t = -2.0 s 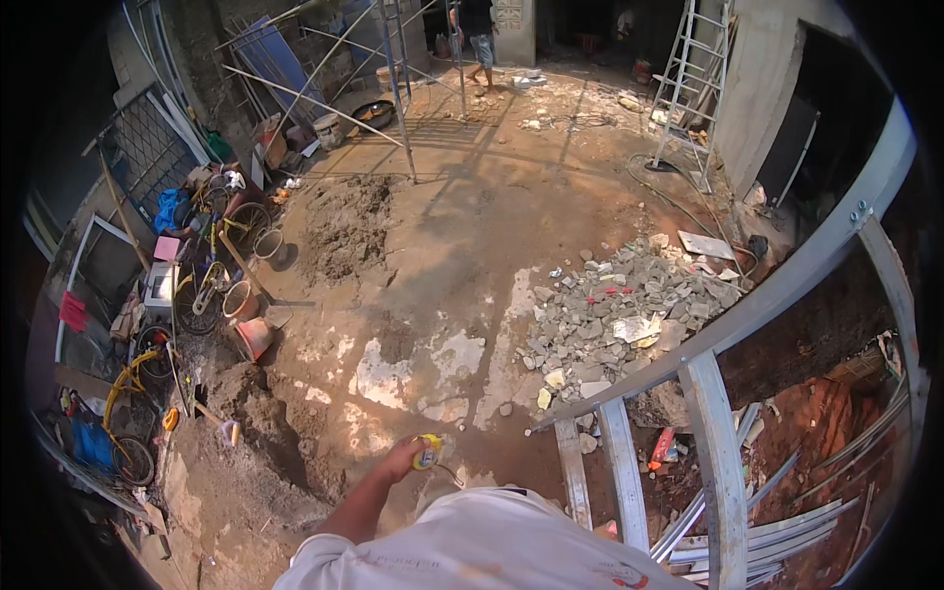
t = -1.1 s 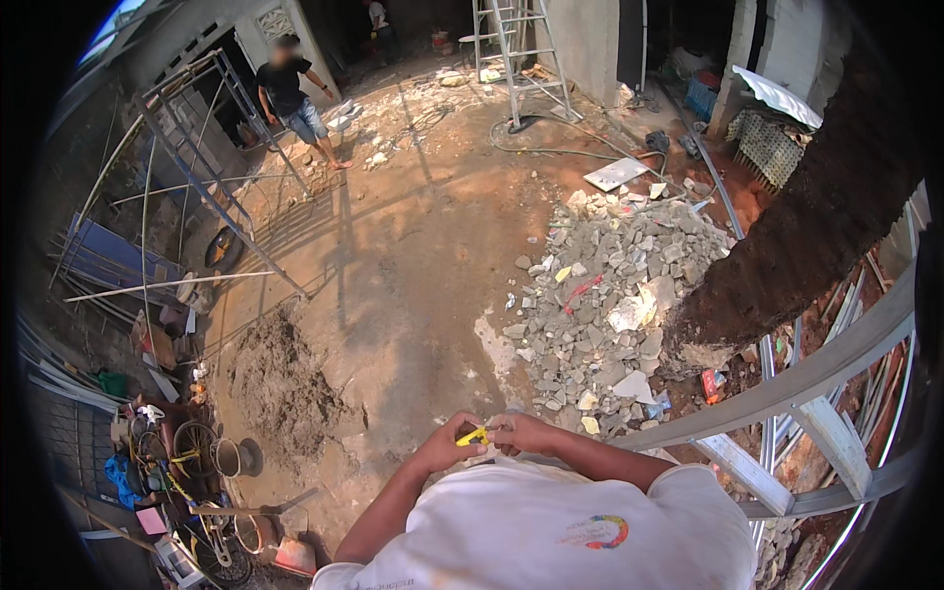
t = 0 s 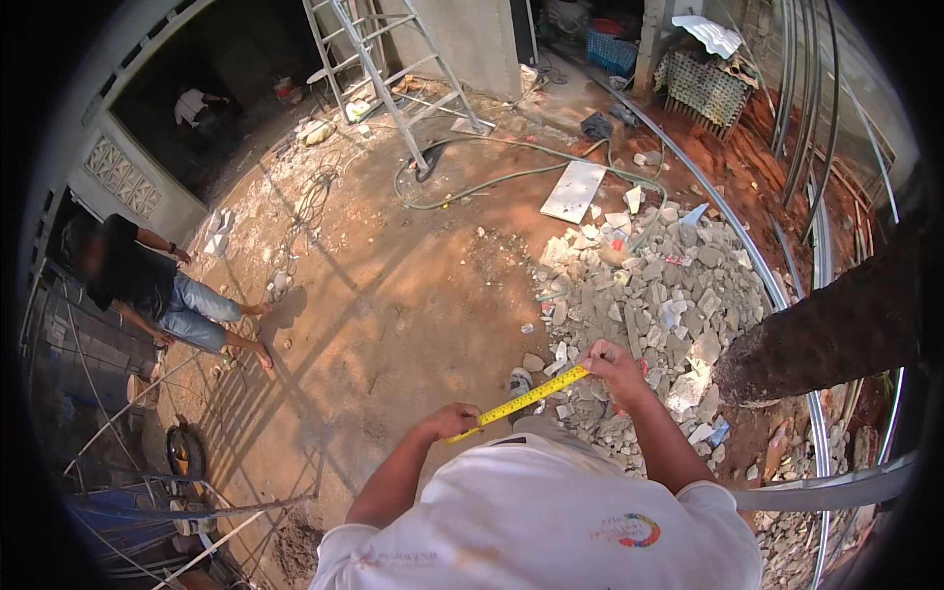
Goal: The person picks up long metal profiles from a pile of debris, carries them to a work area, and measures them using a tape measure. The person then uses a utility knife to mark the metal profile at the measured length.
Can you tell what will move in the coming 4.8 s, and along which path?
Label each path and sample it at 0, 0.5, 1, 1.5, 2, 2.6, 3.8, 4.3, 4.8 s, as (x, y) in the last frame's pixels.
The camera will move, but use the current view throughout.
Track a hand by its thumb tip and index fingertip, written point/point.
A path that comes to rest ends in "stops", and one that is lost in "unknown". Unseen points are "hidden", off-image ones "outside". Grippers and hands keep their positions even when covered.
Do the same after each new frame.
yellow tape measure: (462, 431) (394, 296) (400, 185) (419, 152) (453, 117) (528, 64) (545, 34) (540, 33) (535, 25)
left hand: (477, 425)/(476, 426) (411, 317)/(413, 322) (417, 212)/(417, 218) (433, 149)/(432, 154) (463, 113)/(462, 118) (538, 62)/(537, 66) (549, 32)/(550, 35) (545, 33)/(544, 35) (538, 25)/(537, 27)
right hand: (585, 363)/(593, 365) (533, 185)/(534, 186) (537, 126)/(539, 129) (523, 169)/(531, 183) (533, 101)/(537, 111) (575, 72)/(575, 77) (599, 33)/(599, 37) (591, 27)/(592, 30) (569, 10)/(572, 11)

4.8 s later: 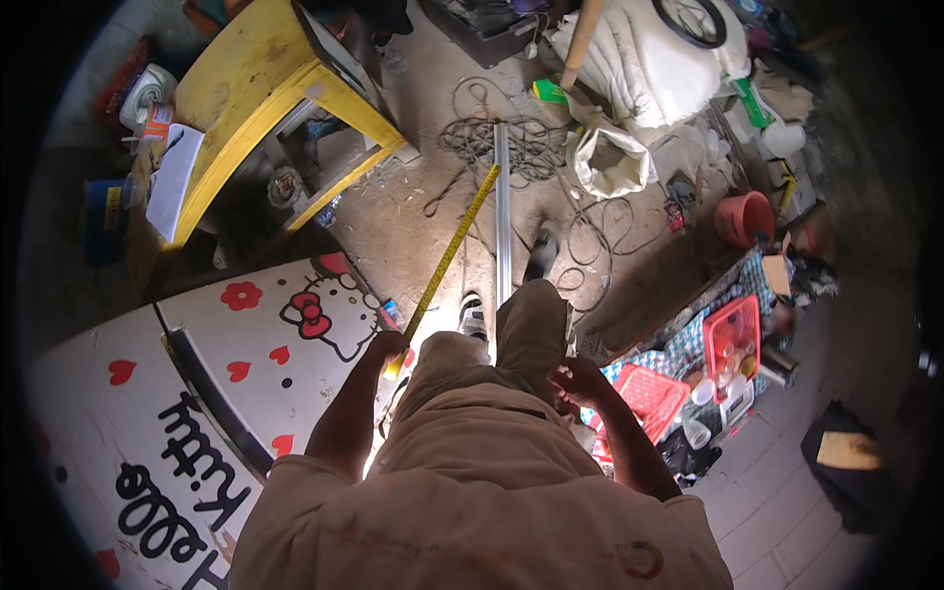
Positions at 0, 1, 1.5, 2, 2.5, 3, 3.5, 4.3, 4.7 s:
yellow tape measure: (394, 363) (406, 296) (401, 286) (400, 290) (408, 275) (412, 273) (424, 274) (557, 370) (574, 386)
long silver metal profiles: (503, 236) (499, 228) (498, 223) (499, 219) (497, 223) (496, 234) outside stops
left hand: (407, 345)/(407, 348) (406, 289)/(408, 297) (401, 280)/(402, 287) (399, 284)/(400, 291) (407, 272)/(408, 277) (409, 270)/(410, 275) (426, 268)/(428, 277) (538, 358)/(540, 354) (584, 386)/(585, 384)
right hand: (550, 375)/(555, 382) (500, 152)/(514, 152) (503, 157)/(512, 156) (505, 142)/(507, 139) (503, 139)/(503, 137) (502, 144)/(499, 141) (530, 154)/(529, 138) (487, 96)/(476, 97) (369, 212)/(363, 215)

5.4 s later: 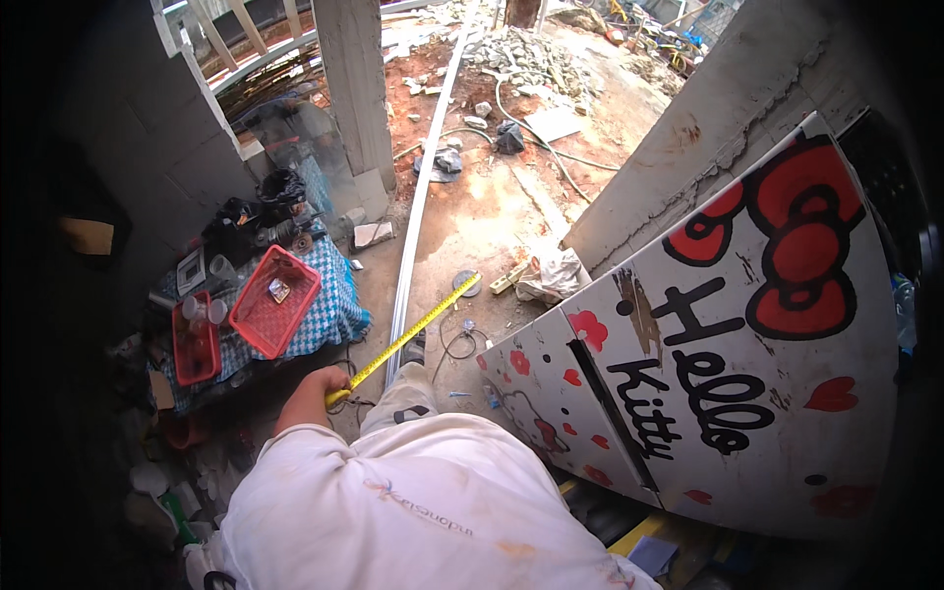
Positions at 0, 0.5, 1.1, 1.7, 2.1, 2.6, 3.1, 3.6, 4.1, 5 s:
yellow tape measure: (338, 395) (342, 305) (379, 200) (411, 154) (478, 115) (537, 91) (569, 93) (582, 68) (582, 71) (589, 43)
left hand: (341, 396)/(347, 395) (350, 303)/(352, 305) (390, 199)/(393, 202) (421, 153)/(419, 158) (488, 116)/(486, 119) (546, 94)/(545, 96) (574, 91)/(571, 95) (588, 70)/(586, 73) (585, 69)/(582, 71) (591, 42)/(589, 43)
right hand: (526, 467)/(529, 460) (512, 363)/(514, 362) (495, 302)/(496, 306) (553, 204)/(555, 206) (584, 159)/(585, 163) (613, 174)/(610, 181) (674, 155)/(674, 156) (662, 136)/(661, 139) (659, 108)/(658, 111) (644, 67)/(643, 69)

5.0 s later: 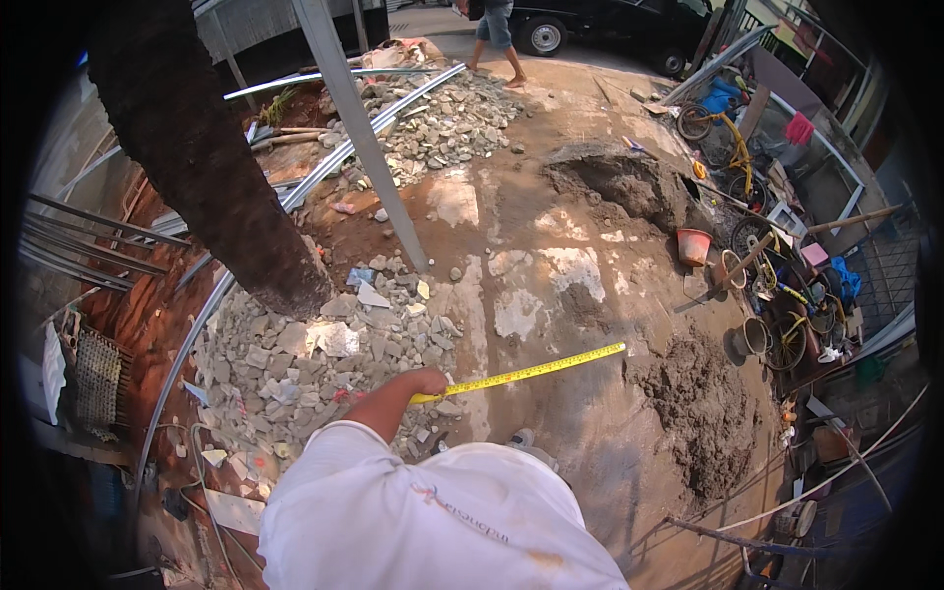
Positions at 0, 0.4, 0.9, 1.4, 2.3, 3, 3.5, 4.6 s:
yellow tape measure: (426, 395) (416, 380) (415, 307) (420, 182) (354, 129) (349, 137) (349, 136) (348, 148)
long silver metal profiles: (292, 199) (292, 199) (292, 199) (292, 199) (292, 199) (363, 197) (365, 199) (374, 208)
left hand: (437, 396)/(435, 393) (426, 377)/(423, 376) (425, 301)/(422, 303) (425, 176)/(423, 180) (357, 122)/(357, 126) (352, 136)/(354, 139) (354, 136)/(356, 139) (352, 147)/(350, 151)
right hand: (564, 519)/(568, 512) (636, 415)/(637, 410) (607, 301)/(605, 299) (571, 221)/(571, 222) (427, 105)/(438, 117) (379, 121)/(386, 134) (381, 123)/(382, 131) (399, 110)/(388, 125)

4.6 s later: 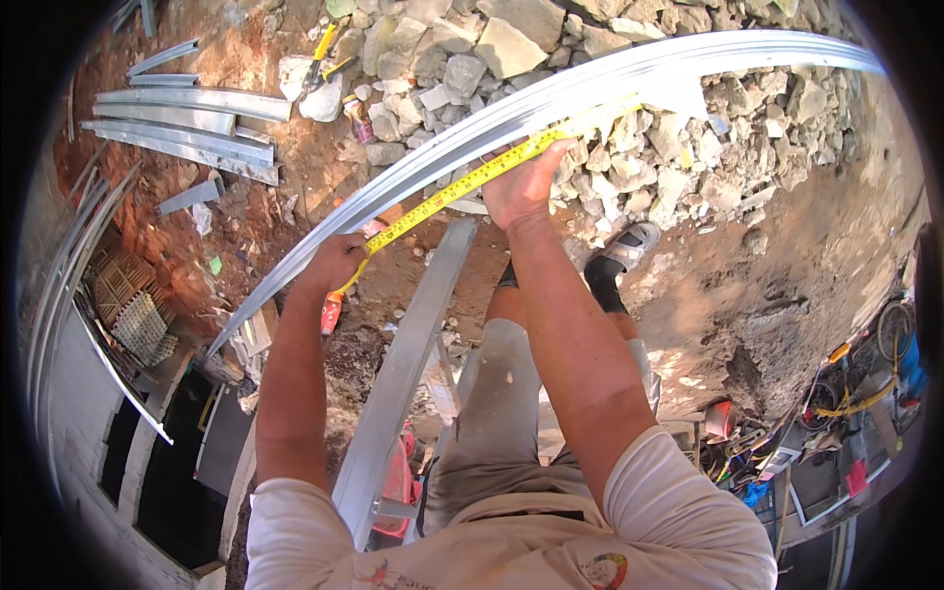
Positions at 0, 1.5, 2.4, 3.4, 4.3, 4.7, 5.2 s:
yellow tape measure: (354, 265) (376, 249) stops
left hand: (365, 251)/(362, 257) (394, 225)/(387, 234) (386, 222)/(382, 230) (386, 222)/(381, 230) (390, 224)/(389, 223) (390, 223)/(386, 226) (389, 225)/(383, 230)
right hand: (583, 143)/(518, 106) (508, 152)/(500, 129) (512, 153)/(499, 121) (533, 135)/(507, 113) (579, 122)/(545, 105) stops

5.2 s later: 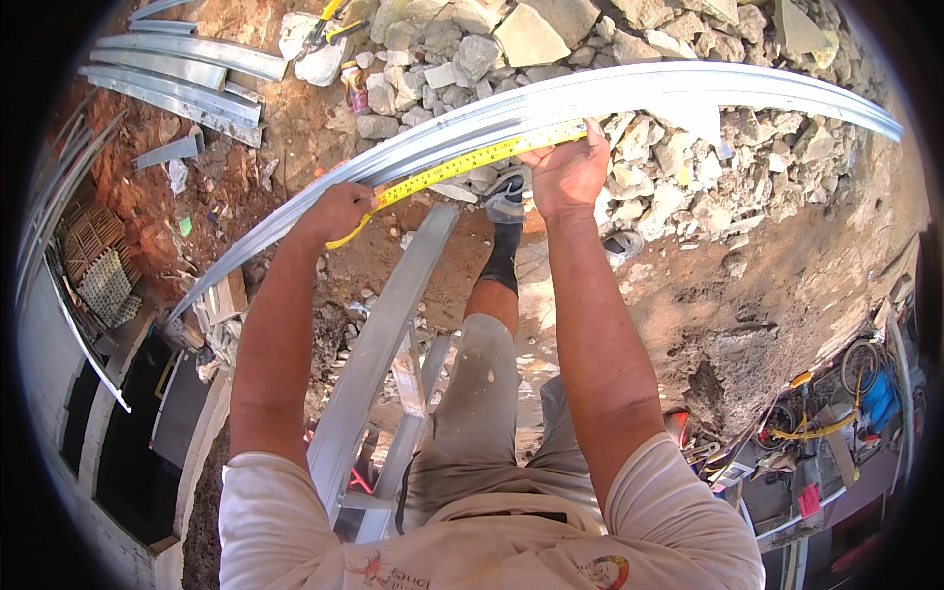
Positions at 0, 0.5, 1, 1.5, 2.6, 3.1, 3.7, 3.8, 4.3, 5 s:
yellow tape measure: (356, 223) (355, 224) (356, 223) (357, 223) (440, 223) (537, 162) (524, 158) stops
long silver metal profiles: (435, 142) (433, 143) (432, 142) (433, 143) (441, 135) (400, 159) (403, 161) (409, 161) (446, 136) (477, 119)
yellow-handled tin snips: (329, 24) (329, 24) (329, 24) (329, 24) (329, 24) (329, 24) (329, 24) (329, 24) (331, 27) (727, 218)
left hand: (374, 202)/(367, 207) (375, 204)/(365, 209) (376, 202)/(371, 205) (377, 203)/(369, 208) (467, 221)/(451, 208) (571, 145)/(547, 106) (353, 19)/(339, 21) (356, 17)/(336, 22) (322, 40)/(325, 39) (682, 201)/(698, 197)
right hand: (594, 123)/(561, 101) (596, 128)/(571, 103) (599, 125)/(573, 104) (594, 121)/(575, 102) (589, 122)/(581, 111) (594, 123)/(587, 113) (592, 123)/(587, 114) (596, 128)/(591, 117) (591, 126)/(586, 116) (572, 121)/(567, 111)

